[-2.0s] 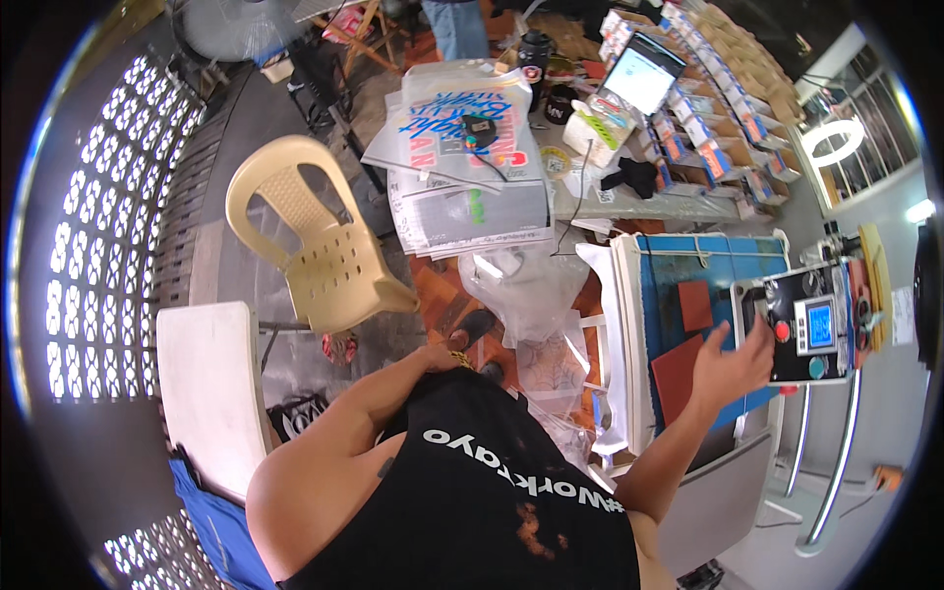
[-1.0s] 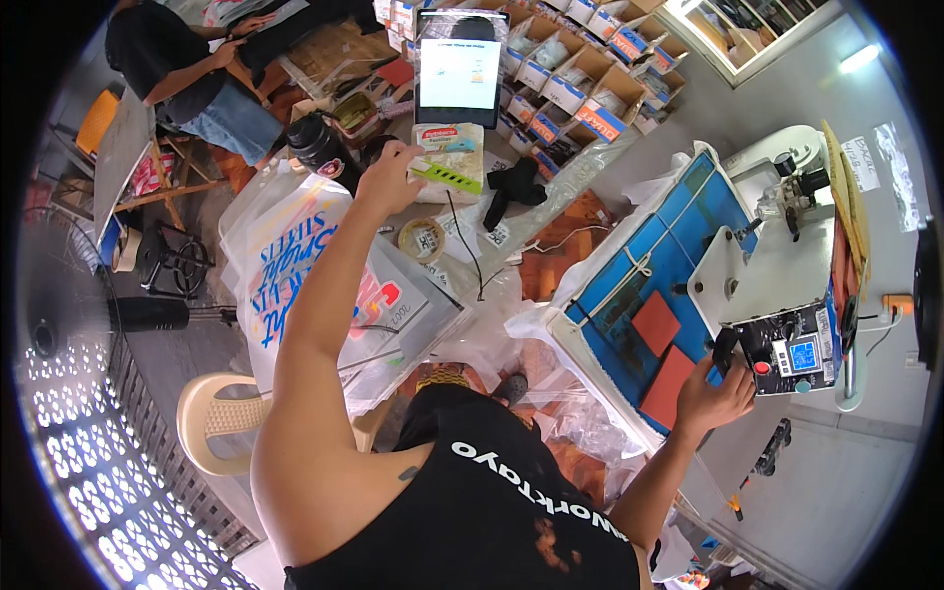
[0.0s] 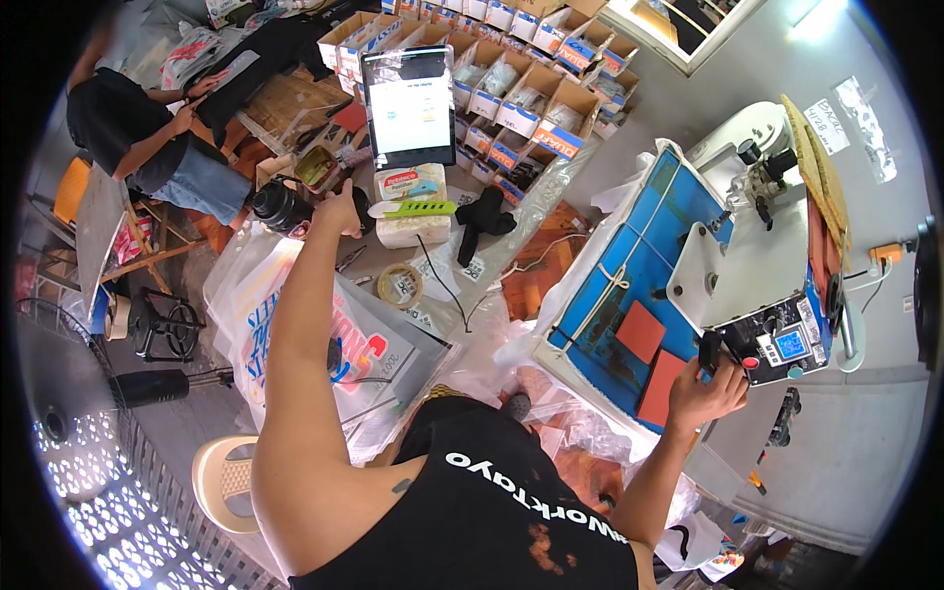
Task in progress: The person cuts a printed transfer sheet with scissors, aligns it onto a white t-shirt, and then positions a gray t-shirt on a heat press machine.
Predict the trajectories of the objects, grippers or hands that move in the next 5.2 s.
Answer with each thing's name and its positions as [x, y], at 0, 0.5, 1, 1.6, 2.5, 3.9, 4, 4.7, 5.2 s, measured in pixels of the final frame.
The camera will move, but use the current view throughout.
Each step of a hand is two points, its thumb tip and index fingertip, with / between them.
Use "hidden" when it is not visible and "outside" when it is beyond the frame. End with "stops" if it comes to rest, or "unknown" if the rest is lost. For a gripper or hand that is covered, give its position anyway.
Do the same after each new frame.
black cup: [358, 209] [353, 235] [376, 278] outside outside outside outside outside [313, 207]
heat press head with blue platen: [696, 283] [699, 285] [710, 304] [740, 316] [767, 316] [793, 316] [794, 317] [731, 337] [700, 307]
left hand: [352, 229]/[343, 182] [362, 247]/[332, 217] [388, 312]/[340, 212] outside outside unknown
right hand: [707, 359]/[719, 351] [703, 357]/[716, 351] [698, 357]/[715, 347] [692, 353]/[713, 342] [690, 355]/[716, 340] [687, 360]/[716, 343] [687, 360]/[716, 344] [683, 359]/[714, 340] [697, 358]/[715, 351]

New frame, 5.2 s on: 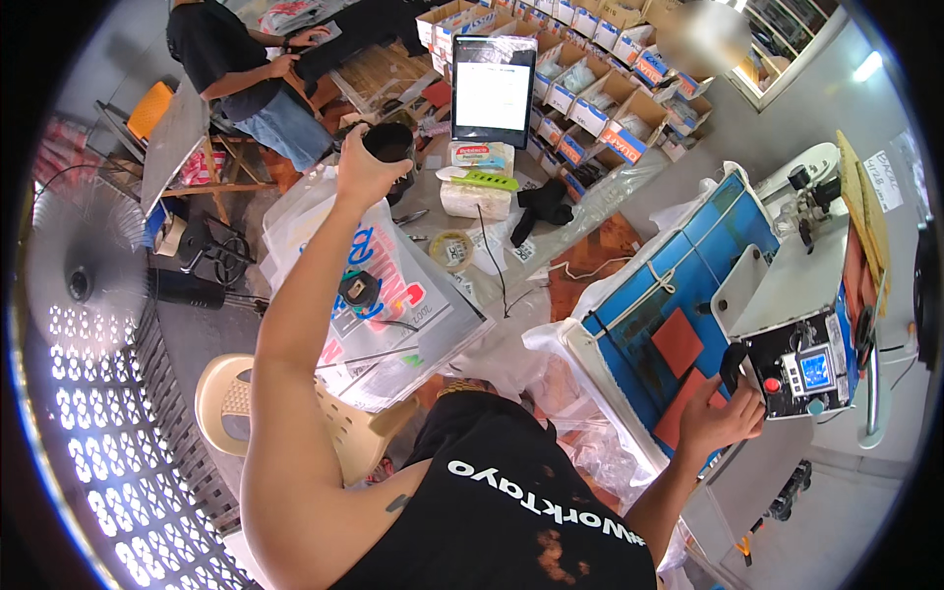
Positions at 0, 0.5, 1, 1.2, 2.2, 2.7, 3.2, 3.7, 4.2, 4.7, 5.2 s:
black cup: [388, 152] [417, 180] [411, 187] [394, 184] [416, 186] stops
heat press head with blue platen: [730, 310] [751, 309] [753, 351] [753, 374] [781, 417] stops
white printed t-shirt: [558, 351] [558, 351] [558, 351] [558, 351] [672, 288] [764, 262] [771, 275] [792, 189] [674, 281] [649, 288] [643, 288]
left hand: [405, 165]/[365, 128] [431, 190]/[397, 166] [420, 197]/[399, 177] [396, 197]/[383, 180] [561, 278]/[561, 267] [696, 342]/[703, 325] outside outside [532, 224]/[526, 236] [550, 246]/[554, 256] [517, 248]/[521, 252]
right hand: [721, 379]/[740, 374] [723, 395]/[737, 405] [733, 422]/[735, 440] [737, 433]/[749, 443] [563, 292]/[562, 259] [898, 324]/[905, 305] unknown

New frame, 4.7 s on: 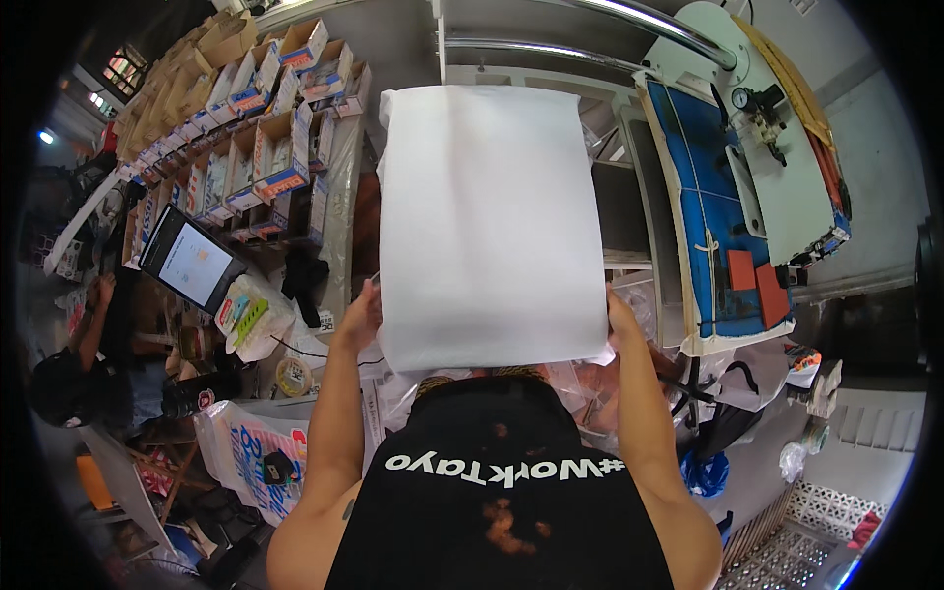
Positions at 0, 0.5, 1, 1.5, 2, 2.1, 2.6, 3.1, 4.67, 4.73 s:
left hand: [371, 286]/[385, 286] [347, 323]/[356, 319] [342, 324]/[355, 312] [358, 312]/[359, 312] [479, 135]/[481, 115] [477, 125]/[483, 108] [388, 110]/[382, 115] [476, 113]/[478, 110] [371, 241]/[386, 248] [370, 280]/[389, 288]
right hand: [606, 289]/[595, 292] [620, 308]/[609, 308] [618, 306]/[609, 305] [600, 305]/[601, 308] [488, 131]/[490, 110] [489, 126]/[489, 108] [572, 114]/[578, 119] [485, 119]/[489, 110] [599, 246]/[586, 258] [603, 282]/[584, 294]

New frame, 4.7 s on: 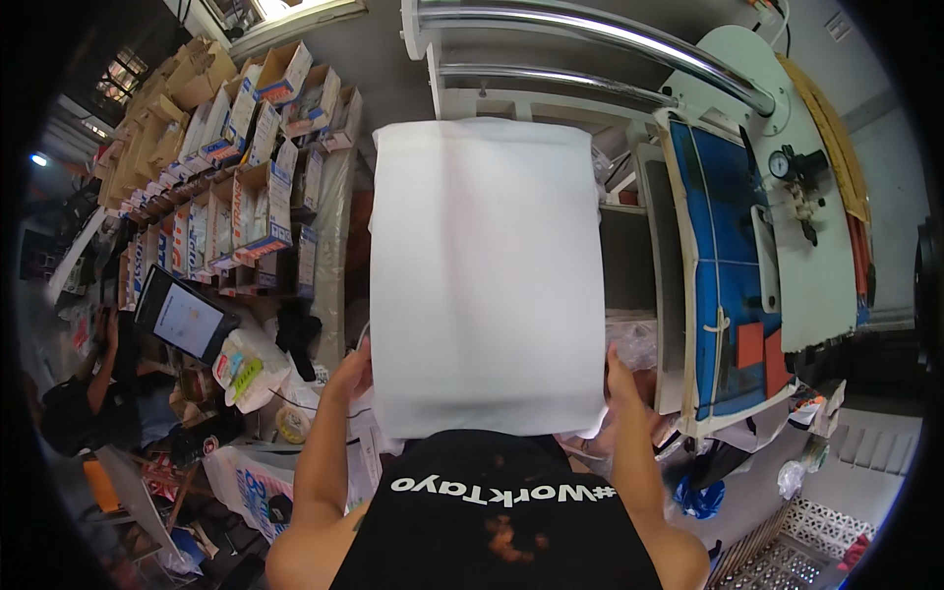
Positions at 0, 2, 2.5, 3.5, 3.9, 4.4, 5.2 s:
transfer sheet with blue lettering: [254, 491] [254, 491] [270, 500] [512, 316] [458, 280] [459, 306] [469, 303]
black-handled scissors: hidden hidden hidden [898, 304] [645, 417] [579, 427] [527, 417]
left hand: [367, 334]/[388, 339] [299, 411]/[281, 404] [275, 463]/[264, 475] [356, 300]/[372, 297] [419, 340]/[426, 320] [445, 337]/[467, 315] [511, 374]/[517, 358]

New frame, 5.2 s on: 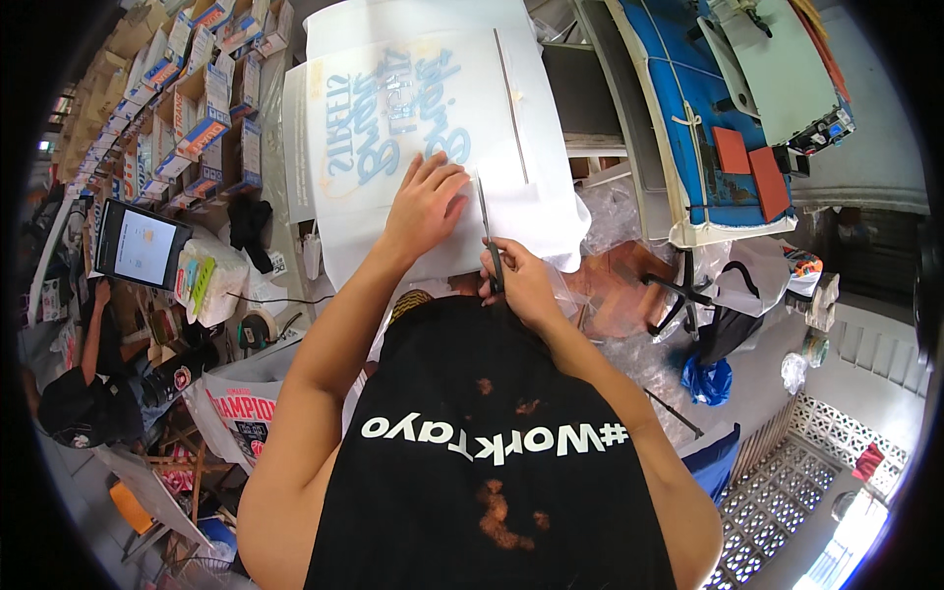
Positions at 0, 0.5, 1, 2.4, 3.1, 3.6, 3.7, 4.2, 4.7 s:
transfer sheet with blue lettering: [401, 125] [399, 126] [399, 125] [389, 139] [406, 130] [389, 131] [388, 135] [391, 136] [394, 146]
black-handled scissors: [491, 248] [492, 239] [493, 239] [493, 139] [556, 207] [499, 239] [498, 241] [497, 243] [497, 213]
left hand: [463, 200]/[465, 178] [463, 196]/[469, 186] [466, 196]/[475, 186] [467, 214]/[477, 205] [387, 156]/[368, 138] [476, 202]/[474, 169] [474, 200]/[473, 171] [473, 194]/[475, 181] [480, 205]/[487, 196]
right hand: [482, 253]/[483, 245] [482, 243]/[485, 238] [483, 243]/[486, 238] [487, 143]/[482, 146] [557, 222]/[551, 207] [492, 253]/[492, 238] [491, 257]/[493, 242] [487, 258]/[492, 246] [486, 218]/[488, 212]

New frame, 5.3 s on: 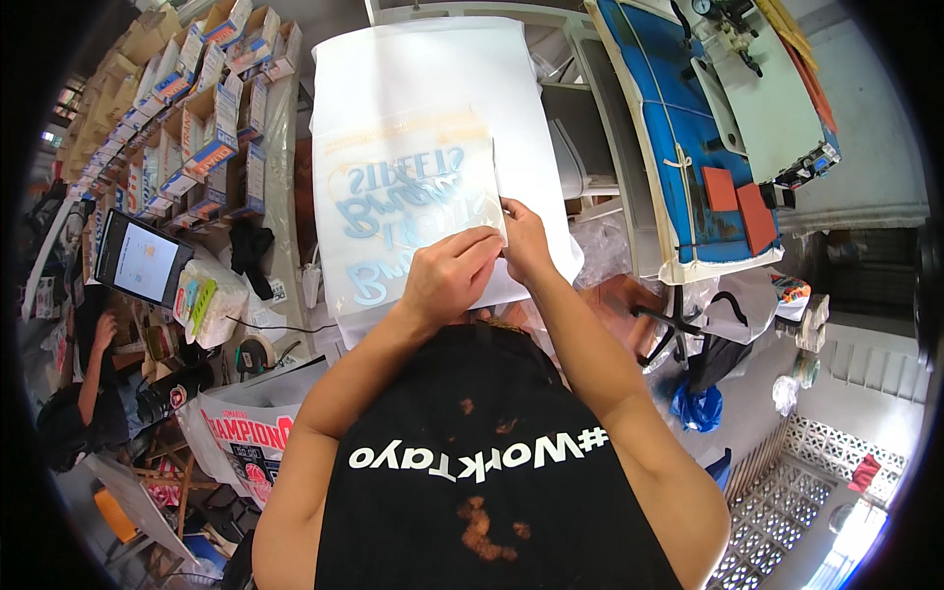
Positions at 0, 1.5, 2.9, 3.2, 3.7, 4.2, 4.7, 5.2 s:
transfer sheet with blue lettering: [406, 206] [387, 157] [389, 171] [392, 179] [384, 195] [414, 165] [400, 159] [401, 162]
black-handled scissors: [500, 204] [544, 290] [491, 232] [493, 210] [487, 164] [577, 197] [505, 290] [502, 287]
left hand: [491, 250]/[498, 241] [399, 184]/[384, 158] [471, 229]/[476, 223] [470, 236]/[476, 230] [470, 274]/[472, 257] [385, 191]/[362, 172] [476, 237]/[476, 206] [480, 236]/[485, 219]
right hand: [491, 209]/[484, 205] [550, 305]/[542, 292] [483, 237]/[480, 241] [488, 217]/[483, 216] [481, 170]/[477, 174] [572, 211]/[569, 200] [502, 307]/[499, 292] [496, 298]/[495, 285]

